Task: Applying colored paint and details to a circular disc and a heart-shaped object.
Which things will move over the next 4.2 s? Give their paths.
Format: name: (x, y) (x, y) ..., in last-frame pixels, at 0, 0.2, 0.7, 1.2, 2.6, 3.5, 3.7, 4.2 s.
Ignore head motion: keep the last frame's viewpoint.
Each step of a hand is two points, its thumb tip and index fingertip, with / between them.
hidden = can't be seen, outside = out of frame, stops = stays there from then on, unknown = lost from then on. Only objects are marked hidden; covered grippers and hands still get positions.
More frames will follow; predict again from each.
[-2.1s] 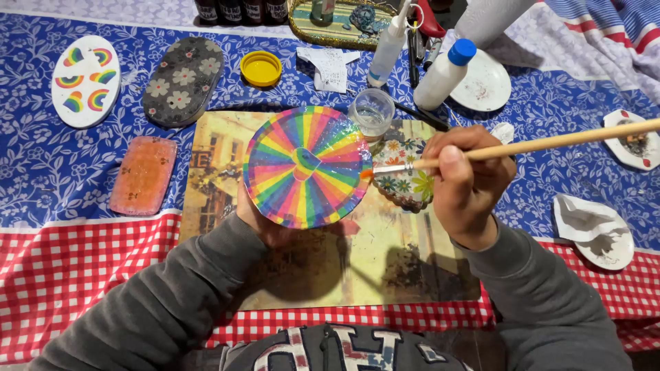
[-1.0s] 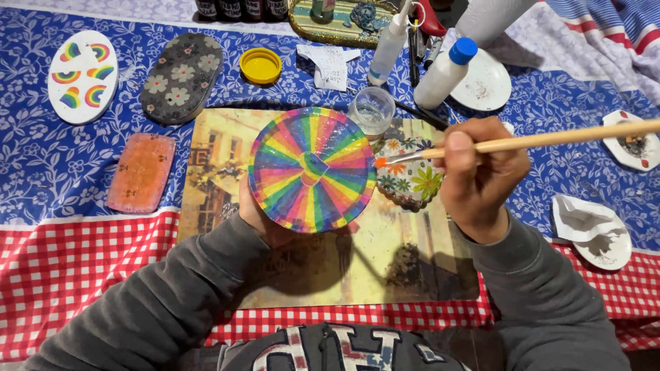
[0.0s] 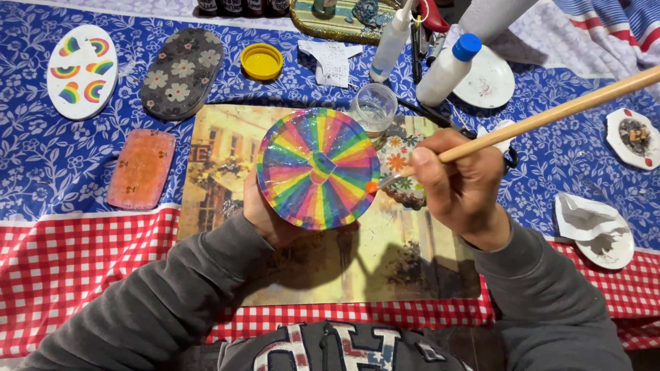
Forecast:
rainbow striped round disc: (319, 169) (319, 170) (313, 163) (319, 167) (313, 156) (305, 153) stops
wooden paintbrush with orange bristles: (521, 128) (508, 161) (523, 130) (502, 176) (428, 91) (467, 85) (458, 91) (457, 94)
left hand: (274, 150)/(321, 147) (272, 150)/(320, 146) (256, 142)/(328, 144) (271, 148)/(319, 141) (263, 144)/(304, 130) (253, 133)/(311, 118) (253, 139)/(298, 123) (254, 139)/(296, 123)
right hand: (421, 154)/(419, 163) (402, 167)/(396, 169) (434, 146)/(430, 158) (403, 175)/(394, 175) (385, 101)/(394, 103) (434, 84)/(431, 94) (440, 82)/(439, 99) (437, 90)/(434, 98)

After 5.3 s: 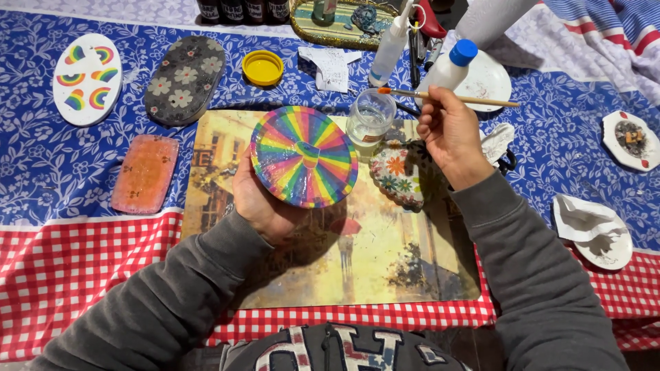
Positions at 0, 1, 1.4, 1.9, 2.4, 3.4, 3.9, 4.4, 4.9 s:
rainbow striped round disc: (304, 157) (320, 162) (321, 162) (317, 162) (324, 172) (325, 172) (335, 176) (344, 188) (356, 209)
wooden paintbrush with orange bristles: (449, 98) (463, 202) (477, 180) (486, 163) (458, 166) (451, 201) (450, 231) (443, 232) (462, 181)
left hand: (250, 138)/(310, 126) (268, 145)/(314, 134) (270, 145)/(315, 135) (267, 146)/(321, 136) (278, 152)/(322, 144) (278, 152)/(320, 142) (290, 153)/(332, 147) (303, 159)/(346, 160) (321, 170)/(364, 173)
right hand: (434, 89)/(431, 97) (375, 208)/(371, 208) (377, 200)/(374, 208) (390, 183)/(394, 193) (374, 193)/(375, 200) (364, 198)/(362, 201) (362, 211)/(365, 216) (347, 226)/(350, 215) (367, 186)/(365, 184)

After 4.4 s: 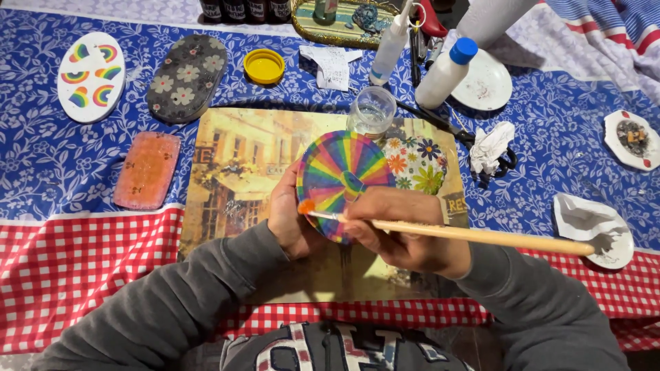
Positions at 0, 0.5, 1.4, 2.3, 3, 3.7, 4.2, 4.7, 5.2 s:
rainbow striped round disc: (345, 187) (357, 207) (359, 210) (347, 193) (349, 197) (353, 200) (356, 206) (352, 201) (335, 176)
wooden paintbrush with orange bristles: (445, 231) (465, 180) (476, 169) (468, 191) (472, 218) (469, 159) (465, 143) (508, 150) (475, 75)
left hand: (305, 157)/(347, 159) (323, 168)/(366, 171) (325, 170)/(367, 174) (308, 156)/(352, 161) (314, 161)/(357, 165) (316, 162)/(362, 169) (321, 167)/(362, 171) (313, 163)/(356, 167) (289, 154)/(333, 152)
right hand: (349, 224)/(352, 213) (370, 184)/(367, 181) (378, 164)/(378, 164) (365, 186)/(368, 185) (360, 214)/(361, 207) (377, 186)/(375, 194) (376, 162)/(373, 161) (395, 150)/(392, 151) (416, 86)/(412, 85)

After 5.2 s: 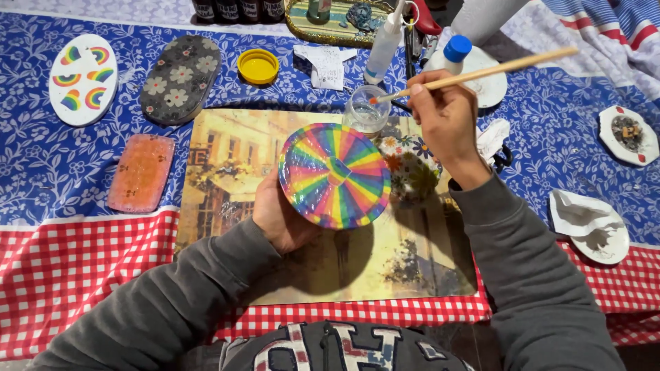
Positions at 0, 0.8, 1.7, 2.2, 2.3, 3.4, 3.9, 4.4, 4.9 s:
rainbow striped round disc: (334, 176) (327, 160) (325, 159) (324, 158) (324, 157) (321, 154) stops
wooden paintbrush with orange bristles: (473, 75) (472, 72) (459, 93) (451, 95) (450, 95) (452, 97) (465, 108) (502, 166) (502, 154)
left hand: (288, 155)/(332, 153) (279, 147)/(319, 141) (276, 142)/(317, 134) (276, 142)/(315, 134) (276, 141)/(315, 133) (276, 139)/(317, 130) (275, 138)/(316, 129) (272, 138)/(313, 126) (268, 138)/(311, 126)
right hand: (415, 86)/(410, 86) (431, 77)/(422, 80) (434, 87)/(424, 88) (430, 83)/(429, 100) (430, 85)/(428, 100) (433, 91)/(422, 94) (444, 109)/(431, 118) (406, 169)/(402, 179) (400, 171)/(401, 181)

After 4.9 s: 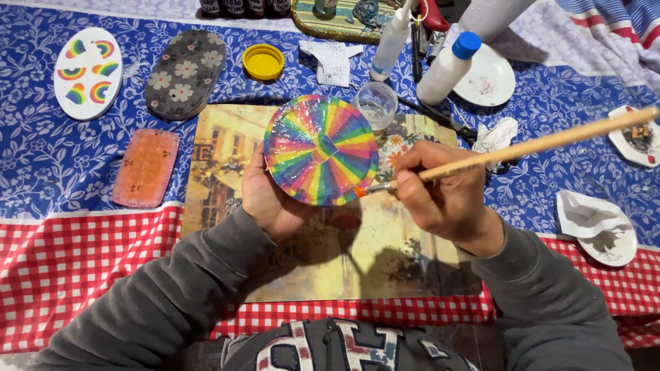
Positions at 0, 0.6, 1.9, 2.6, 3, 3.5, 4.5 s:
rainbow striped round disc: (321, 149) (321, 151) (313, 142) (318, 152) (322, 165) (337, 205) (344, 217)
wooden paintbrush with orange bristles: (505, 154) (496, 164) (528, 184) (540, 188) (548, 157) (546, 129) (527, 118)
left hand: (269, 137)/(313, 125) (272, 137)/(314, 124) (260, 135)/(306, 124) (272, 135)/(324, 129) (275, 148)/(315, 145) (292, 163)/(328, 171) (302, 167)/(334, 171)
right hand: (402, 171)/(403, 181) (399, 179)/(397, 190) (437, 171)/(429, 171) (461, 172)/(451, 169) (473, 148)/(464, 144) (473, 123)/(462, 118) (464, 124)/(448, 124)

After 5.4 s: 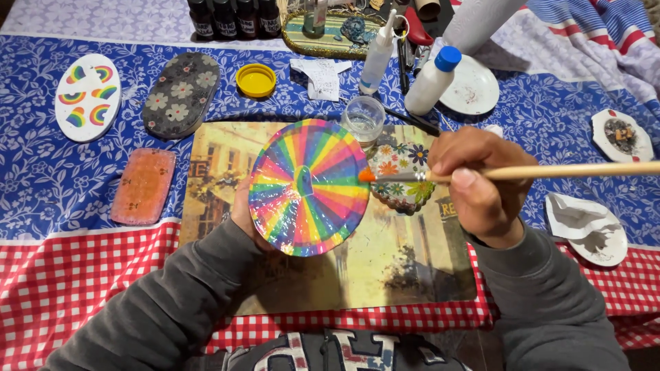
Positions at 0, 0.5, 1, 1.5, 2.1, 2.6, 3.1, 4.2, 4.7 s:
rainbow striped round disc: (309, 188) (313, 197) (313, 197) (306, 188) (308, 187) (314, 188) (330, 208) (349, 241) (348, 253)
wooden paintbrush with orange bristles: (526, 172) (521, 137) (520, 151) (518, 180) (524, 152) (522, 145) (514, 123) (464, 110) (419, 112)
left hand: (259, 169)/(300, 170) (271, 169)/(307, 174) (273, 175)/(304, 174) (258, 168)/(298, 170) (262, 169)/(299, 168) (268, 169)/(309, 170) (283, 168)/(320, 167) (320, 185)/(351, 201) (321, 182)/(362, 222)
right hand: (465, 173)/(448, 169) (464, 147)/(448, 156) (463, 148)/(450, 153) (459, 187)/(444, 186) (478, 147)/(460, 153) (473, 142)/(457, 149) (457, 129)/(444, 140) (411, 128)/(402, 141) (394, 130)/(386, 144)

